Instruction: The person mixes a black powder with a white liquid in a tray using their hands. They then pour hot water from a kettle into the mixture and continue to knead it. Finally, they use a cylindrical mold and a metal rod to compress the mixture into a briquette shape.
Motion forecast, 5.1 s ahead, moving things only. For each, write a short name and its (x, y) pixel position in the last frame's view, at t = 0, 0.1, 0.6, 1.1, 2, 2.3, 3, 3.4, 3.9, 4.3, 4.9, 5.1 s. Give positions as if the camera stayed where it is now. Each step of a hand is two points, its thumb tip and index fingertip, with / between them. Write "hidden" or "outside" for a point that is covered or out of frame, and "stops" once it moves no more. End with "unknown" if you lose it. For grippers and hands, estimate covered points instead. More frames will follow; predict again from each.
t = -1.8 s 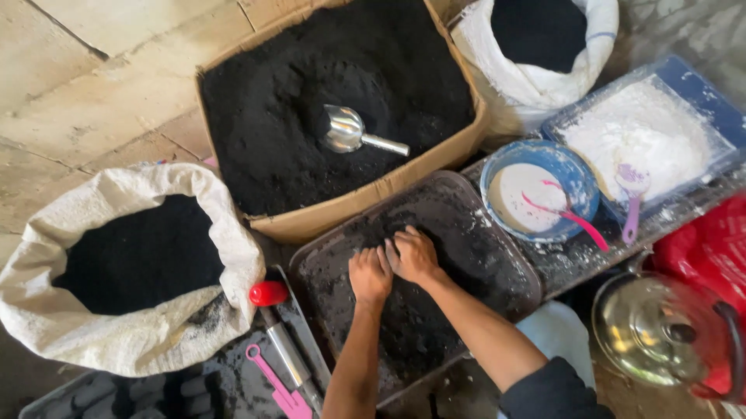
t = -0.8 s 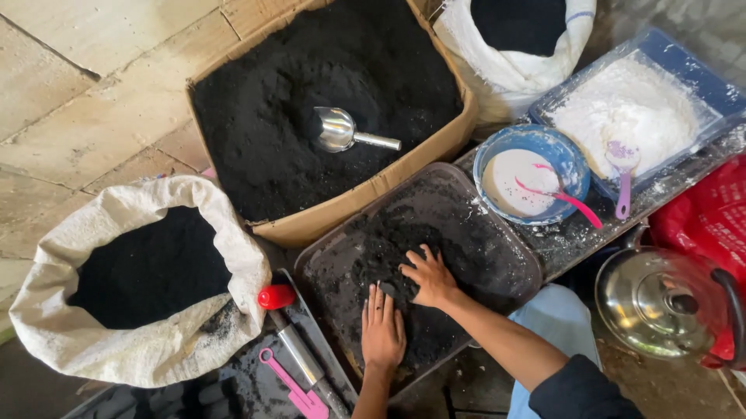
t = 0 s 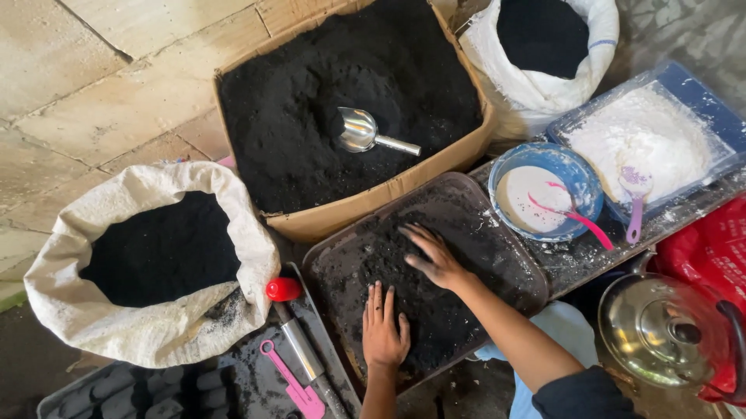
damp black powder mixture: (406, 291) (405, 292) (404, 294) (407, 287) (404, 300) (404, 303) (408, 295) (421, 299) (410, 282) (410, 288) (404, 290) (402, 288)
left hand: (402, 313)/(391, 287) (400, 312)/(390, 287) (399, 316)/(386, 292) (398, 315)/(386, 291) (396, 319)/(383, 298) (395, 319)/(385, 298) (366, 284)/(349, 267) (407, 291)/(403, 269) (392, 260)/(401, 273) (406, 295)/(404, 278) (390, 328)/(380, 305) (390, 327)/(381, 307)
right hand: (407, 259)/(399, 228) (392, 279)/(381, 248) (395, 279)/(407, 280) (427, 260)/(419, 251) (390, 289)/(383, 266) (397, 299)/(404, 286) (433, 283)/(432, 271) (417, 309)/(417, 261) (404, 254)/(411, 264) (413, 288)/(406, 269) (402, 310)/(396, 284) (400, 291)/(397, 265)

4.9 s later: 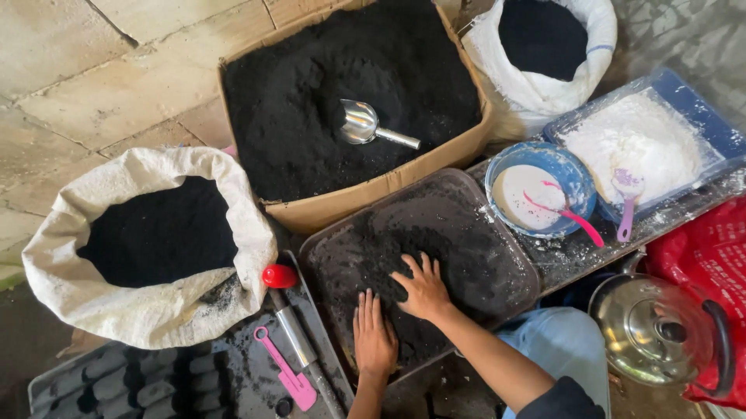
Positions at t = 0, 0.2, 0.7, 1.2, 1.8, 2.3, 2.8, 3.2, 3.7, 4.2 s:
damp black powder mixture: (401, 282) (399, 280) (410, 277) (415, 269) (416, 270) (419, 285) (404, 287) (402, 284) (414, 290) (412, 273)
left hand: (386, 318)/(377, 296) (386, 318)/(378, 297) (443, 333)/(391, 284) (424, 291)/(408, 242) (411, 281)/(412, 256) (390, 277)/(375, 253) (373, 278)/(358, 255) (380, 275)/(370, 262) (363, 300)/(365, 260) (396, 265)/(387, 239)
right hand: (398, 301)/(393, 276) (396, 284)/(394, 258) (438, 246)/(444, 231) (413, 253)/(410, 232) (418, 242)/(426, 257) (424, 225)/(428, 218) (393, 299)/(394, 276) (389, 262)/(395, 257) (446, 246)/(436, 238) (401, 267)/(395, 235)

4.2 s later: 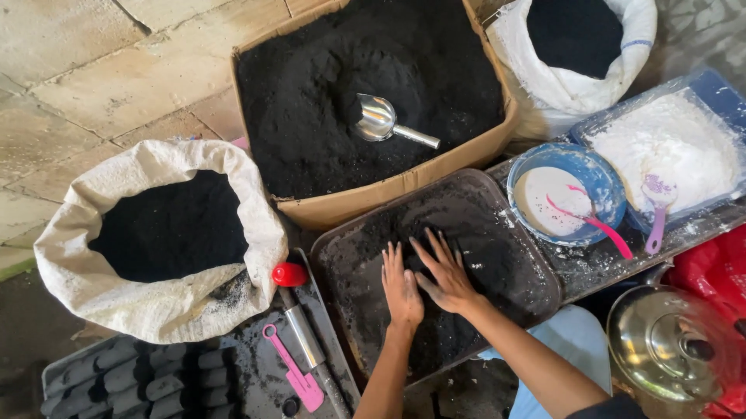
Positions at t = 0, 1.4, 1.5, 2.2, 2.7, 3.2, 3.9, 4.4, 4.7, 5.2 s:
left hand: (408, 270)/(400, 242) (380, 242)/(369, 224) (394, 242)/(386, 225) (421, 283)/(412, 259) (409, 252)/(408, 266) (405, 275)/(405, 256) (413, 315)/(394, 287) (412, 316)/(401, 290) stops
right hand: (413, 273)/(409, 239) (464, 245)/(466, 226) (442, 240)/(443, 223) (420, 288)/(418, 259) (419, 248)/(425, 256) (435, 275)/(433, 251) (409, 292)/(408, 265) (441, 315)/(438, 252) (464, 352)/(453, 274) (432, 292)/(427, 256)

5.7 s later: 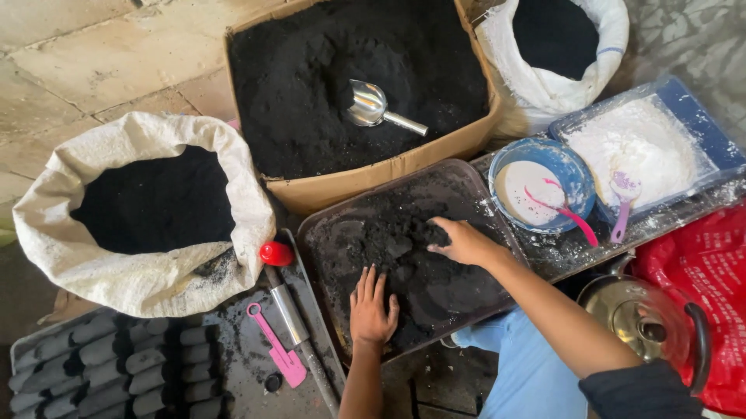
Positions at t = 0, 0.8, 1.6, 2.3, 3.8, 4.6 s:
left hand: (395, 295)/(385, 274) (379, 297)/(374, 272) (378, 292)/(372, 275) (384, 289)/(368, 266) stops
right hand: (429, 250)/(428, 221) (387, 312)/(387, 272) (409, 267)/(416, 228) (406, 230)/(402, 213) (379, 216)/(370, 210) (378, 261)/(383, 246)

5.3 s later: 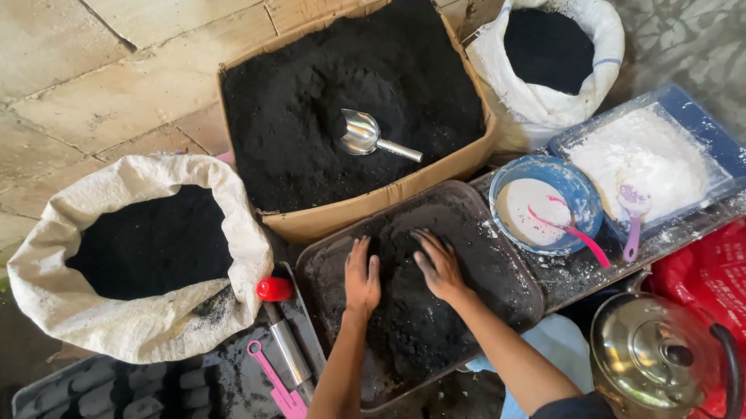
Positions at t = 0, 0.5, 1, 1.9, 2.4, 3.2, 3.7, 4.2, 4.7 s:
shiny metal tube mold: (290, 353) (290, 353) (290, 353) (290, 353) (286, 348) (278, 352) (259, 377) (288, 340) (330, 270)
dark metal rod: (308, 388) (308, 388) (308, 388) (308, 388) (302, 382) (298, 389) outside (329, 379) (403, 316)
damp black powder mixture: (401, 291) (407, 300) (400, 281) (394, 314) (394, 317) (394, 311) (395, 308) (403, 309) (416, 294)
left hand: (373, 256)/(370, 239) (421, 302)/(406, 269) (394, 273)/(391, 275) (367, 325)/(367, 307) (300, 375)/(282, 359) (293, 366)/(277, 370) (277, 395)/(267, 396) (313, 350)/(307, 349) (364, 272)/(332, 274)
right hand: (417, 253)/(410, 234) (409, 292)/(408, 268) (395, 263)/(400, 263) (410, 299)/(417, 296) (368, 313)/(371, 282) (375, 309)/(378, 281) (376, 309)/(377, 282) (376, 335)/(371, 312) (445, 349)/(458, 362)

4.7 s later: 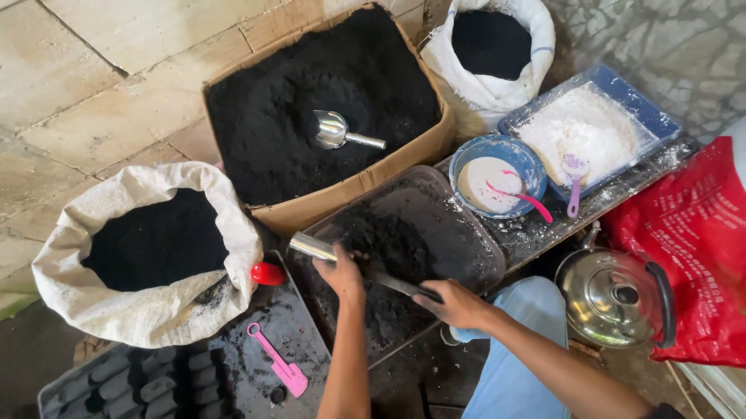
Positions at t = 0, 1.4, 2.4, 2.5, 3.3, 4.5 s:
shiny metal tube mold: (317, 249) (352, 312) (357, 310) (359, 312) (372, 310) (372, 309)
dark metal rod: (380, 277) (438, 236) stops
damp black powder mixture: (387, 254) (370, 254) (373, 252) (380, 255) (376, 254) (371, 255)
left hand: (344, 242)/(318, 248) (357, 307)/(346, 299) (362, 306)/(353, 298) (365, 308)/(357, 298) (377, 308)/(364, 300) (376, 307)/(364, 300)
right hand: (413, 296)/(426, 308) (366, 300)/(399, 241) (382, 246)/(382, 245) (386, 267)/(386, 246) (373, 233)/(387, 241) (394, 220)/(398, 240)

